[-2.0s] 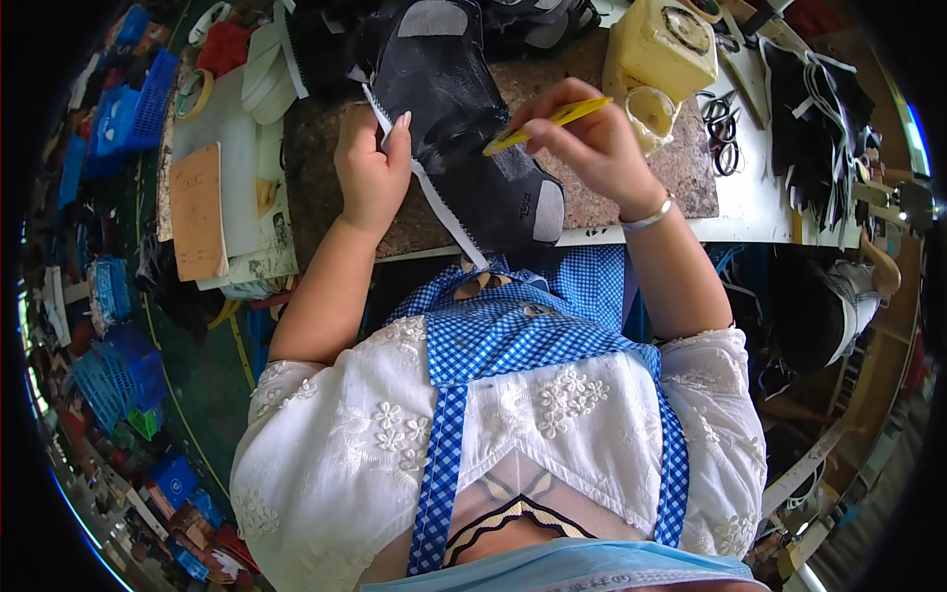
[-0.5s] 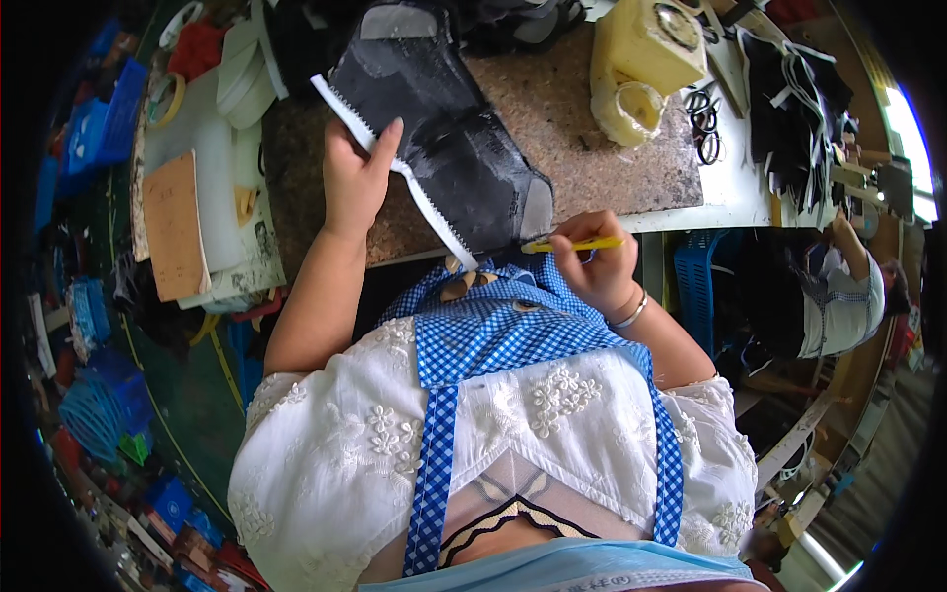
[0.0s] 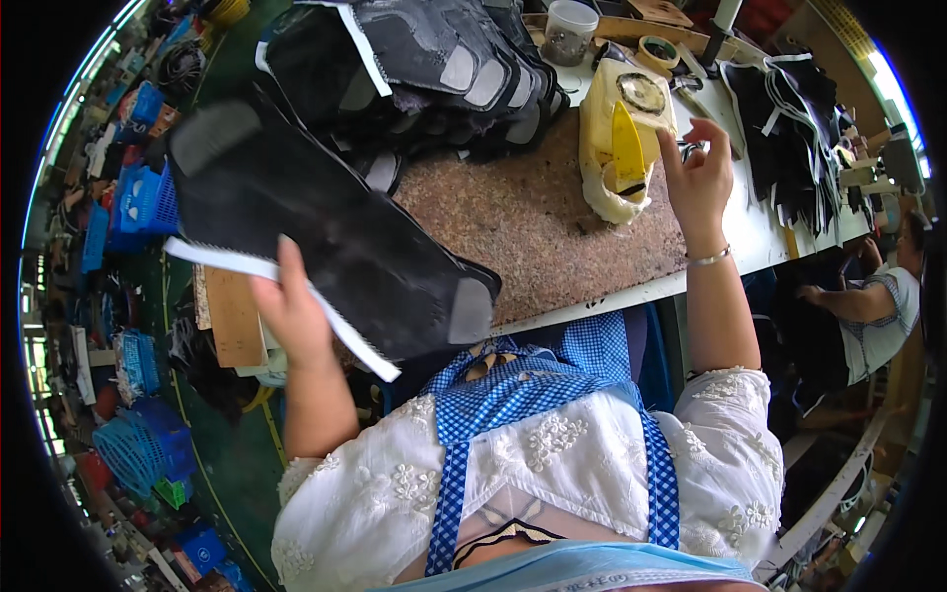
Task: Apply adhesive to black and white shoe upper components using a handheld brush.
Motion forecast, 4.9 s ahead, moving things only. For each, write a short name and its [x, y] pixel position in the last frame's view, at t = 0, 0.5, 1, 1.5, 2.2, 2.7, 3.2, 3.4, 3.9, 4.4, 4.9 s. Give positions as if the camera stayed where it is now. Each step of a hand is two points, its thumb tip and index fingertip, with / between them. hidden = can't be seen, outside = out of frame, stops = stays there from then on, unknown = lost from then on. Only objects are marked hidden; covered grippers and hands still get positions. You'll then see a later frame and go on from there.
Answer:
black shoe upper with white edge strip: [329, 229] [524, 4] [390, 20] stops
glue-stained cardboard sheet: hidden hidden hidden hidden hidden hidden [244, 306] [243, 317] [247, 348] [233, 479] [199, 555]
left hand: [288, 233]/[271, 209] outside [425, 227]/[416, 218] [428, 479]/[438, 477] [325, 388]/[331, 381] [295, 289]/[298, 299] [240, 321]/[244, 325] [226, 341]/[230, 346] [265, 369]/[268, 359] [259, 568]/[256, 554] outside
right hand: [650, 138]/[689, 130] [667, 250]/[684, 246] [651, 224]/[663, 207] [350, 358]/[304, 346] [355, 347]/[313, 329] [357, 355]/[321, 334] [355, 356]/[319, 334] unknown

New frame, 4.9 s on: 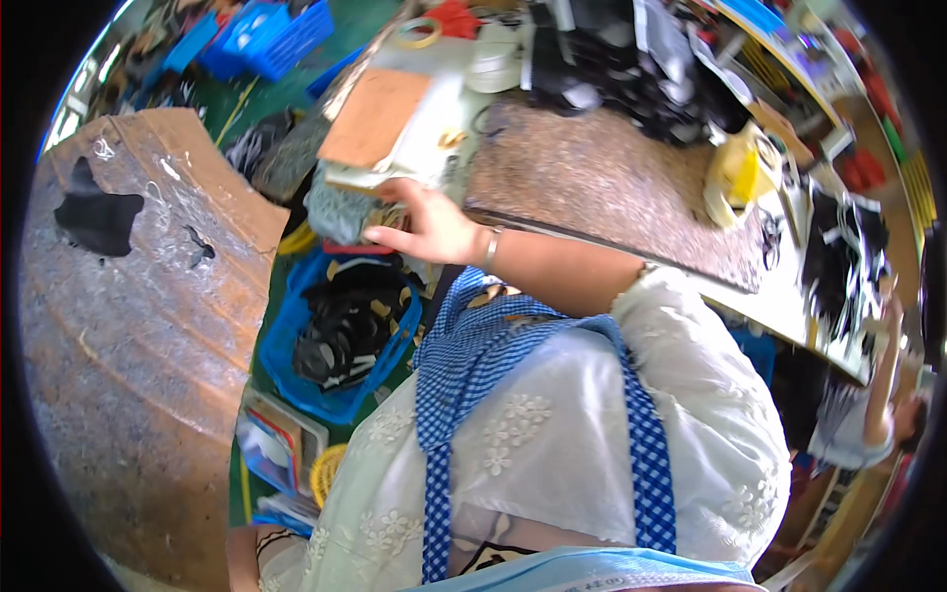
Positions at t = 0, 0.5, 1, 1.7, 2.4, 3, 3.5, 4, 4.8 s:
yellowish glue jug: [743, 173] [743, 173] [736, 173] [762, 179] stops
glue-stained cardboard sheet: [141, 333] [354, 217] [507, 214] [589, 194] [520, 168] stops
small blue basket with white pieces: [266, 448] [266, 448] [266, 448] [266, 448] [266, 448] [266, 448] [266, 448] [272, 452] [293, 436]
left hand: [141, 481]/[135, 449] [114, 335]/[131, 306] [219, 184]/[233, 168] [457, 169]/[441, 157] [437, 401]/[444, 406] [393, 446]/[389, 460] [307, 432]/[297, 444] [303, 427]/[292, 444] [297, 445]/[300, 453]
right hand: [381, 233]/[391, 189] [627, 192]/[644, 171] [744, 171]/[756, 119] [765, 118]/[765, 97] [537, 100]/[523, 90] [434, 181]/[377, 171] [440, 169]/[377, 168] [438, 168]/[384, 166] [438, 172]/[378, 172]

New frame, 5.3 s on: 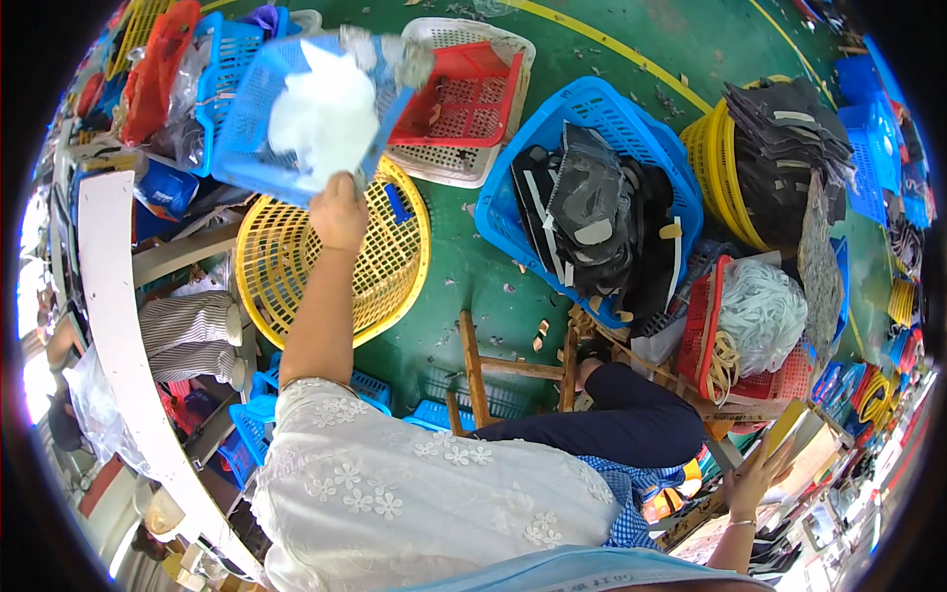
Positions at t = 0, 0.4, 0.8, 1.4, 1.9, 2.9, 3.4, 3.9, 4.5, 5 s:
small blue basket with white pieces: [314, 118] [338, 228] [375, 253] [375, 253] [375, 253] hidden hidden hidden hidden hidden
red plastic basket with taped corner: [459, 96] [459, 96] [459, 96] [451, 79] [447, 107] outside [863, 435] [827, 447] [821, 505] [821, 505]
stack of white curved pieces: [775, 519] [775, 519] [775, 519] [775, 519] [775, 519] [775, 519] [776, 507] [763, 501] outside [640, 590]
left hand: [356, 192]/[351, 184] [399, 296]/[393, 290] [423, 278]/[415, 282] [429, 96]/[435, 99] [417, 146]/[422, 153] [468, 110]/[476, 98] [858, 413]/[870, 380] [880, 423]/[880, 415] outside/[749, 583] outside/[637, 581]
right hand: [739, 475]/[772, 431] [738, 473]/[774, 430] [737, 473]/[773, 432] [723, 471]/[760, 427] [740, 462]/[774, 428] [734, 453]/[764, 426] [780, 507]/[770, 520] [773, 510]/[770, 508] outside outside

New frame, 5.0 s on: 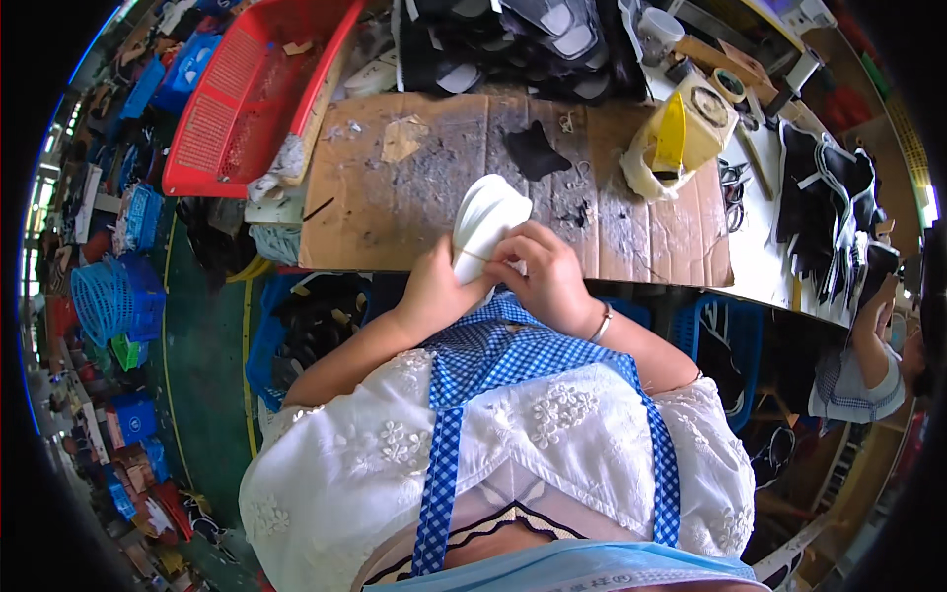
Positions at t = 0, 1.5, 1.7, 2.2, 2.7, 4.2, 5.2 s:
yellow glue brush: [670, 136] [670, 136] [670, 136] [670, 136] [671, 148] [709, 182] [666, 168]
stack of white curved pieces: [487, 225] [388, 163] [390, 165] [423, 170] [429, 160] stops
black fabric scrap: [534, 152] [529, 153] [535, 181] hidden hidden hidden hidden
white notched curved piece: hidden hidden hidden [480, 183] [501, 176] [526, 128] [297, 68]
left hand: [499, 270]/[471, 243] [413, 214]/[360, 148] [415, 226]/[374, 158] [484, 230]/[473, 179] [530, 240]/[524, 201] [508, 166]/[507, 160] [303, 134]/[292, 127]
right hand: [496, 266]/[504, 255] [526, 142]/[534, 125] [574, 156]/[577, 148] [706, 159]/[735, 150] [682, 161]/[692, 159] [720, 165]/[715, 177] [684, 161]/[674, 165]

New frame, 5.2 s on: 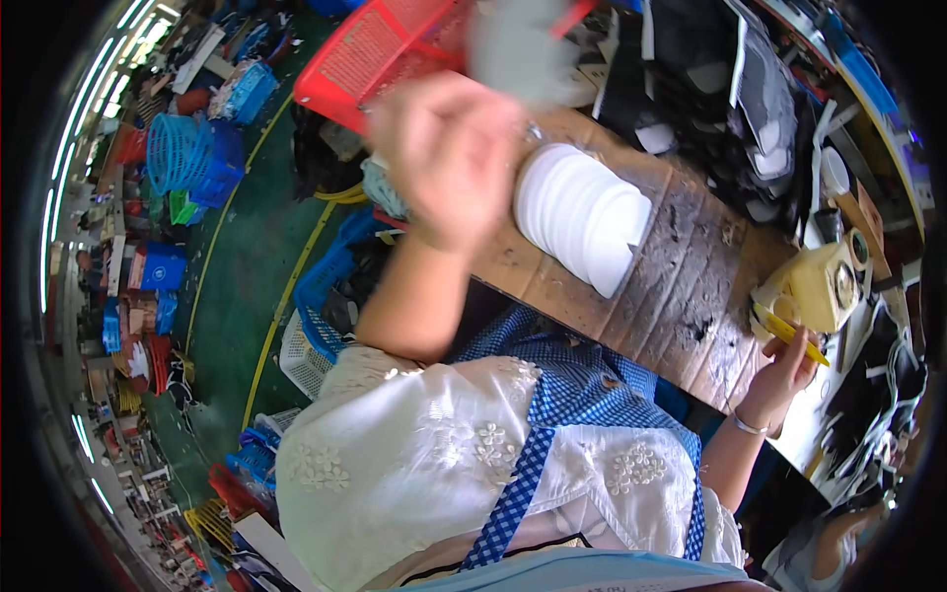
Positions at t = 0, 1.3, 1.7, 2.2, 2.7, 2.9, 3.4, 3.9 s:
yellow glue brush: [792, 336] [722, 273] [683, 316] [804, 352] [734, 299] [747, 323] [735, 291] [685, 271]
white notched curved piece: [521, 47] [445, 114] stops
white notched curved piece: hidden [665, 292] [674, 281] [737, 249] [686, 296] [695, 295] [593, 187] [460, 91]
left hand: [509, 131]/[504, 121] [614, 235]/[616, 223] [677, 245]/[682, 231] [697, 294]/[703, 294] [646, 324]/[664, 303] [661, 314]/[676, 298] [529, 75]/[498, 56] [654, 222]/[653, 212]
right hand: [804, 329]/[794, 326] [697, 283]/[712, 280] [681, 298]/[697, 295] [813, 337]/[806, 342] [705, 305]/[712, 305] [753, 310]/[757, 305] [736, 293]/[740, 286] [680, 266]/[694, 266]

